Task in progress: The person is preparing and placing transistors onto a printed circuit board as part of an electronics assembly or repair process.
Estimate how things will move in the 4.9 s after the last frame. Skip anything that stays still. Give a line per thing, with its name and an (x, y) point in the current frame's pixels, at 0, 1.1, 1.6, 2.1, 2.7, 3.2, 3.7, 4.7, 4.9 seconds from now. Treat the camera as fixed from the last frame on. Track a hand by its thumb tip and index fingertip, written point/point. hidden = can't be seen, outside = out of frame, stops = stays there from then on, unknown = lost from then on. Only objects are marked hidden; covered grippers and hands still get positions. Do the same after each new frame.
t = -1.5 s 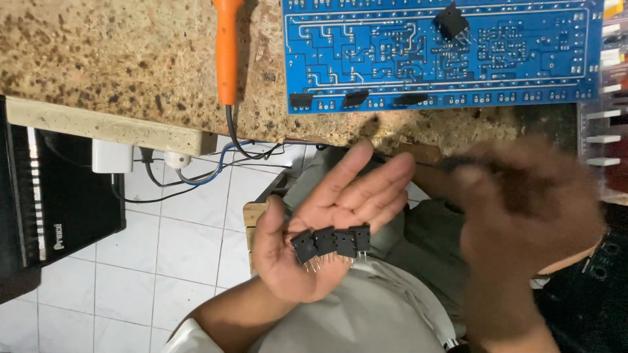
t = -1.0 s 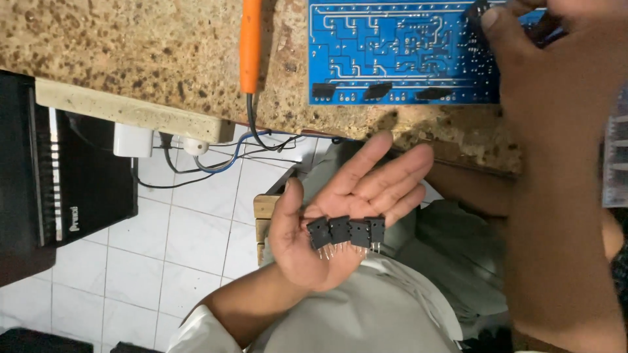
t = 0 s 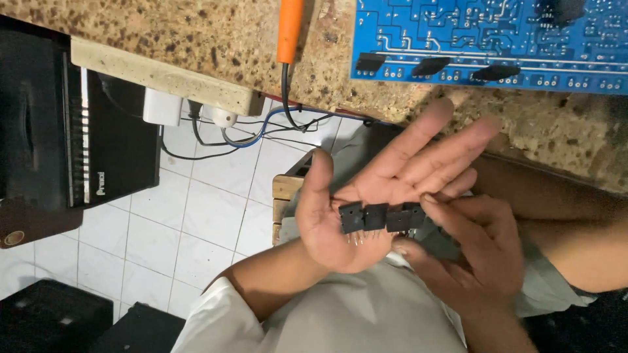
bunch of black transistors: (394, 218) (399, 220) (388, 223) (421, 223) (410, 223) (408, 215) (403, 212) (392, 230) (390, 230)
black power transistor: (566, 10) (566, 10) (566, 10) (566, 10) (566, 10) (571, 1) (581, 6) stops
black power transistor: (351, 218) (355, 218) (359, 224) (367, 226) outside outside stops
left hand: (318, 154)/(443, 114) (327, 158)/(455, 118) (336, 162)/(469, 123) (348, 155)/(458, 152) (348, 153)/(463, 129) (345, 143)/(460, 118) (339, 143)/(450, 113) (314, 192)/(432, 130) (312, 191)/(428, 131)
right hand: (399, 241)/(436, 201) (408, 258)/(455, 215) (382, 270)/(412, 211) (381, 231)/(385, 207) (604, 12)/outside (547, 24)/outside (593, 148)/(622, 116) (397, 247)/(425, 211) (398, 251)/(425, 209)

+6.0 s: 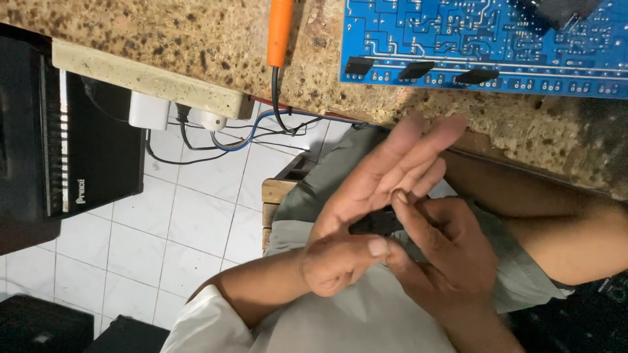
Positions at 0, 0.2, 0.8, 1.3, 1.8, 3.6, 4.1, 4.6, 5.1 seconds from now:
bunch of black transistors: (378, 223) (381, 215) (395, 228) (403, 225) (411, 218) hidden hidden hidden hidden
left hand: (383, 234)/(413, 123) (401, 218)/(412, 126) (396, 230)/(427, 138) (401, 232)/(435, 141) (410, 225)/(442, 135) (468, 221)/(480, 200) (397, 194)/(411, 165) (329, 150)/(309, 114) (361, 103)/(333, 55)
right hand: (391, 249)/(405, 204) (391, 247)/(409, 203) (396, 257)/(413, 207) (402, 253)/(418, 203) (405, 240)/(421, 199) outside unknown

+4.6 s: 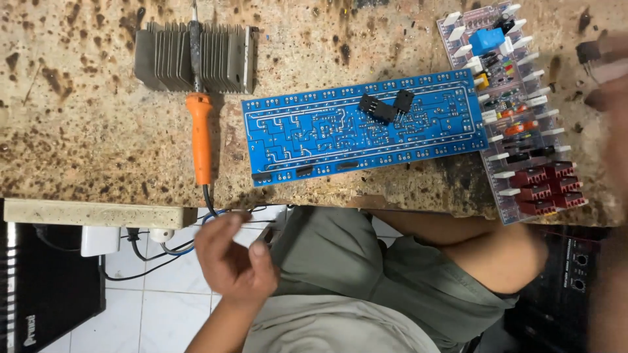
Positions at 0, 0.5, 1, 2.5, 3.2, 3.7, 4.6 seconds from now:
black power transistor: (384, 112) (383, 110) (419, 96) (419, 104) (305, 81) (267, 84) (253, 85)
left hand: (256, 244)/(234, 220) (274, 202)/(244, 173) (275, 198)/(245, 172) (250, 199)/(234, 168) (231, 176)/(228, 140) (229, 168)/(227, 133) (234, 139)/(227, 105)
right hand: (606, 70)/(585, 53) (383, 119)/(390, 99) (414, 106)/(427, 85) (414, 118)/(428, 93) (307, 85)/(296, 65) (274, 89)/(259, 63) (259, 84)/(243, 71)

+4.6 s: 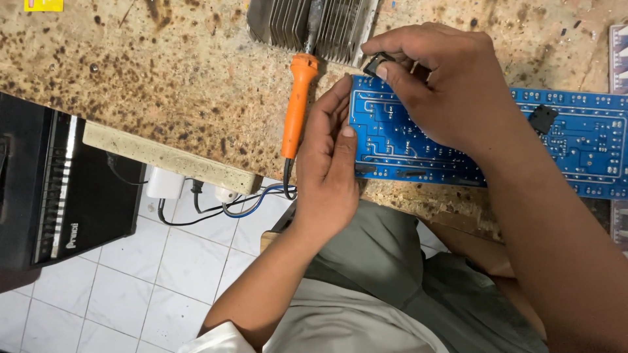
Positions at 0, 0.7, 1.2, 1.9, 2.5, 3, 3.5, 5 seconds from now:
black power transistor: (377, 65) (370, 71) (365, 75) (364, 77) (363, 79) (364, 78) (375, 78) (375, 78)
black power transistor: (543, 119) (543, 119) (543, 119) (543, 119) (543, 119) (543, 119) (543, 119) (533, 240)
left hand: (350, 125)/(345, 82) (347, 124)/(339, 82) (348, 124)/(340, 80) (347, 124)/(339, 81) (347, 124)/(340, 84) (346, 122)/(330, 80) (348, 127)/(326, 79) (326, 225)/(320, 210)
right hand: (386, 65)/(372, 46) (380, 72)/(363, 53) (383, 73)/(355, 67) (404, 86)/(357, 78) (382, 81)/(352, 67) (390, 72)/(351, 65) (582, 68)/(568, 51) (514, 253)/(539, 222)

